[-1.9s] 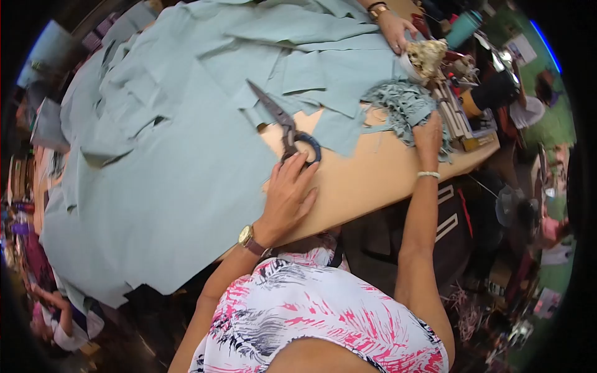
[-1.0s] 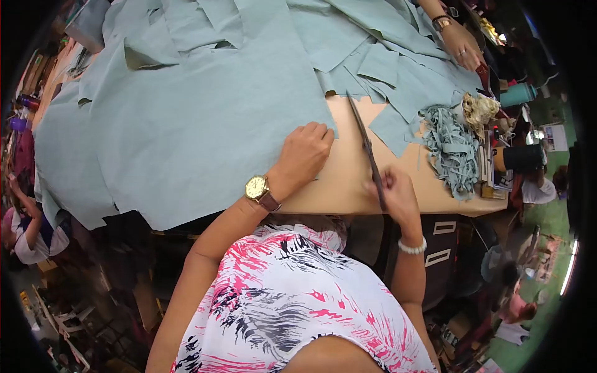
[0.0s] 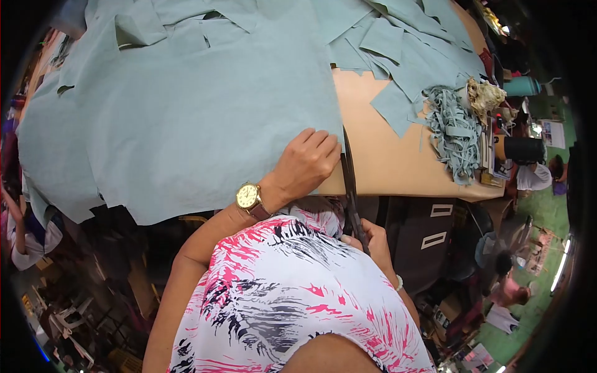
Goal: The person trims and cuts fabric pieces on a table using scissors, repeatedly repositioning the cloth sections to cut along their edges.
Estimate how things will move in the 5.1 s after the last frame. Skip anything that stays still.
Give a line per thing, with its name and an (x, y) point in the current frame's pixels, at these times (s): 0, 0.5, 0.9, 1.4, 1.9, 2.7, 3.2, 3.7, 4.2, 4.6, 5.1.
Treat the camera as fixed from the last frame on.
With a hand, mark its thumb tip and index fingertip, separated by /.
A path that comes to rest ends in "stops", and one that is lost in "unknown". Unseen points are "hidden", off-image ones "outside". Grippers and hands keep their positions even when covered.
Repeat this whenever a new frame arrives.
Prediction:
large pale teal fabric panel: (224, 121) (224, 123) (224, 125) (227, 126) (226, 128) (227, 132) (225, 129) (228, 123) (226, 135) (226, 138) (226, 140)
left hand: (327, 159)/(333, 147) (327, 159)/(333, 147) (326, 160)/(333, 148) (327, 160)/(334, 149) (325, 168)/(332, 156) (326, 176)/(332, 164) (321, 169)/(339, 140) (321, 167)/(345, 146) (321, 178)/(335, 161) (321, 184)/(335, 168) (319, 187)/(336, 170)
right hand: (341, 238)/(358, 243) (340, 235)/(354, 242) (341, 237)/(357, 244) (342, 238)/(357, 247) (341, 235)/(350, 236) (339, 229)/(348, 235) (338, 233)/(350, 240) (336, 239)/(346, 244) (339, 239)/(347, 240) (336, 234)/(343, 235) (332, 235)/(341, 236)

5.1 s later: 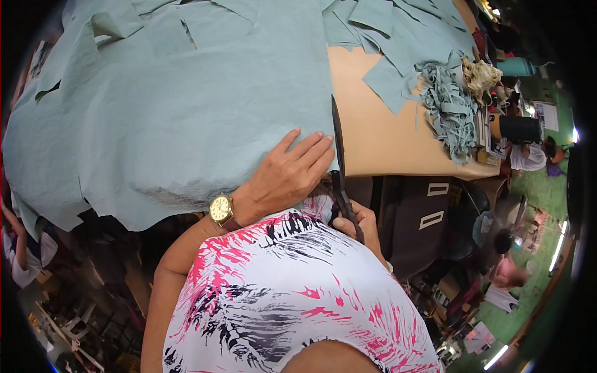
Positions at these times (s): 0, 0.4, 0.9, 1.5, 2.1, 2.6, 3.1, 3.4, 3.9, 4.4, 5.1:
large dark tailor's scissors: (340, 175) (340, 176) (339, 165) (340, 169) (339, 172) (336, 169) (363, 155) (363, 156) (362, 146) (360, 142) (357, 151)
large pale teal fabric panel: (209, 126) (210, 126) (211, 132) (211, 133) (210, 118) (182, 98) (214, 90) (214, 94) (218, 104) (213, 109) (216, 109)
left hand: (312, 169)/(329, 150) (311, 172)/(330, 152) (310, 186)/(329, 168) (312, 189)/(328, 173) (310, 192)/(330, 173) (279, 80)/(262, 49) (341, 126)/(350, 88) (337, 98)/(341, 90) (341, 107)/(341, 101) (342, 116)/(341, 112) (343, 117)/(343, 113)
right hand: (330, 220)/(338, 220) (327, 221)/(338, 223) (333, 212)/(334, 210) (331, 211)/(330, 211) (325, 214)/(333, 220) (329, 211)/(340, 222) (362, 189)/(360, 205) (364, 188)/(365, 204) (376, 185)/(363, 199) (368, 180)/(358, 195) (353, 186)/(351, 197)

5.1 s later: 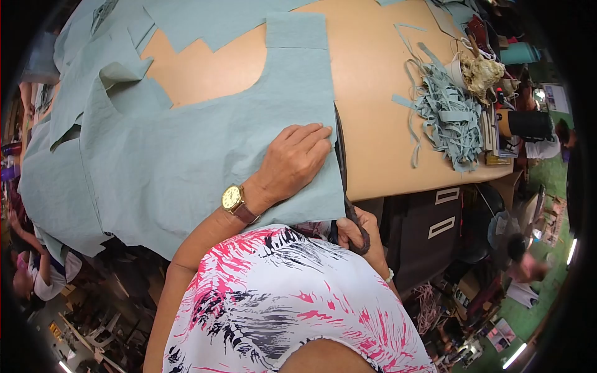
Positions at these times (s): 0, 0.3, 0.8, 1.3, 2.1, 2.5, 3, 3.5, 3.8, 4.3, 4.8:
large dark tailor's scissors: (342, 181) (344, 176) (342, 171) (342, 174) (342, 178) (342, 178) (342, 178) (342, 178) (343, 176) (314, 178) (321, 142)
large pale teal fabric panel: (201, 160) (201, 162) (197, 167) (197, 169) (197, 172) (197, 173) (197, 175) (198, 173) (182, 175) (112, 181) (99, 186)
left hand: (324, 149)/(322, 147) (325, 153)/(324, 149) (325, 168)/(326, 162) unknown
right hand: (337, 218)/(338, 227) (345, 216)/(341, 226) (346, 207)/(341, 218) (343, 210)/(338, 219) (351, 217)/(343, 226) (349, 214)/(339, 223) (349, 213)/(341, 224) (342, 213)/(340, 224) (329, 217)/(336, 223) (295, 220)/(304, 209) (327, 237)/(322, 217)

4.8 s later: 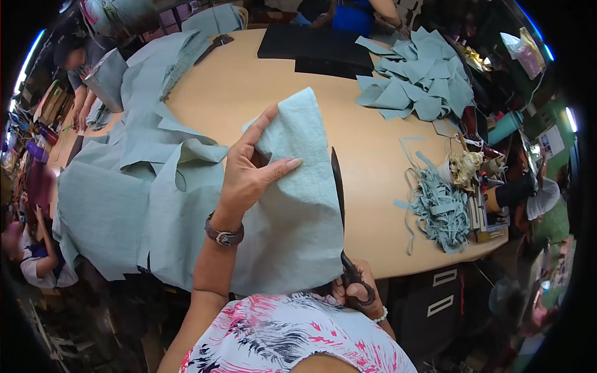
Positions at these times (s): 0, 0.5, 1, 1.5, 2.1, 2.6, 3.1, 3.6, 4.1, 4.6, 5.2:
large dark tailor's scissors: (342, 233) (345, 213) (346, 214) (345, 216) (344, 213) (344, 216) (342, 220) (338, 226) (340, 222) (340, 223) (345, 221)
large pale teal fabric panel: (198, 228) (201, 226) (203, 226) (201, 229) (201, 230) (200, 233) (200, 235) (199, 239) (204, 237) (205, 236) (207, 241)
left hand: (298, 163)/(279, 111) (303, 178)/(290, 115) (307, 178)/(292, 114) (307, 178)/(292, 114) (307, 198)/(293, 131) unknown
right hand: (343, 290)/(339, 282) (358, 282)/(335, 265) (349, 278)/(338, 267) (341, 278)/(333, 269) (340, 280)/(326, 252) (336, 278)/(325, 251) (329, 278)/(326, 258) (340, 285)/(327, 265) (344, 278)/(326, 255) (343, 278)/(327, 258) (353, 277)/(337, 266)

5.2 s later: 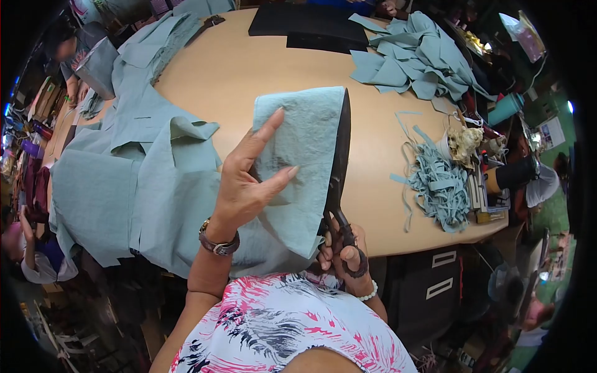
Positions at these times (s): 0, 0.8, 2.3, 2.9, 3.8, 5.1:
large dark tailor's scissors: (335, 189) (328, 211) (320, 229) (323, 229) (334, 225) (332, 208)
large pale teal fabric panel: (187, 211) (191, 216) (200, 222) (204, 221) (209, 220) (205, 212)
left hand: (291, 174)/(279, 114) (293, 179)/(279, 127) (294, 203)/(280, 151) (292, 201)/(280, 149) (297, 207)/(289, 156) unknown
right hand: (344, 250)/(329, 240) (319, 256)/(320, 247) (323, 277)/(317, 263) (317, 276)/(313, 258) (318, 269)/(316, 253) (315, 251)/(320, 249)

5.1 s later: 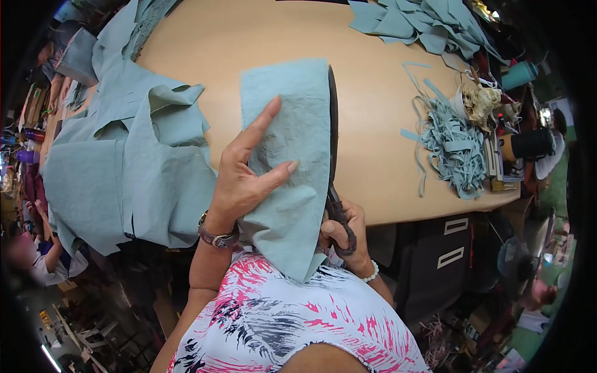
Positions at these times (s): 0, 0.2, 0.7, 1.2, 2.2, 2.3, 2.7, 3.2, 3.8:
large dark tailor's scissors: (333, 171) (328, 156) (359, 91) (364, 76) stops
large pale teal fabric panel: (181, 186) (181, 184) (161, 184) (158, 183) (152, 203) (149, 203) (158, 19) (155, 61) (157, 100)
right hand: (317, 222)/(323, 218) (316, 211)/(320, 208) (364, 130)/(382, 138) (283, 148)/(284, 132) unknown

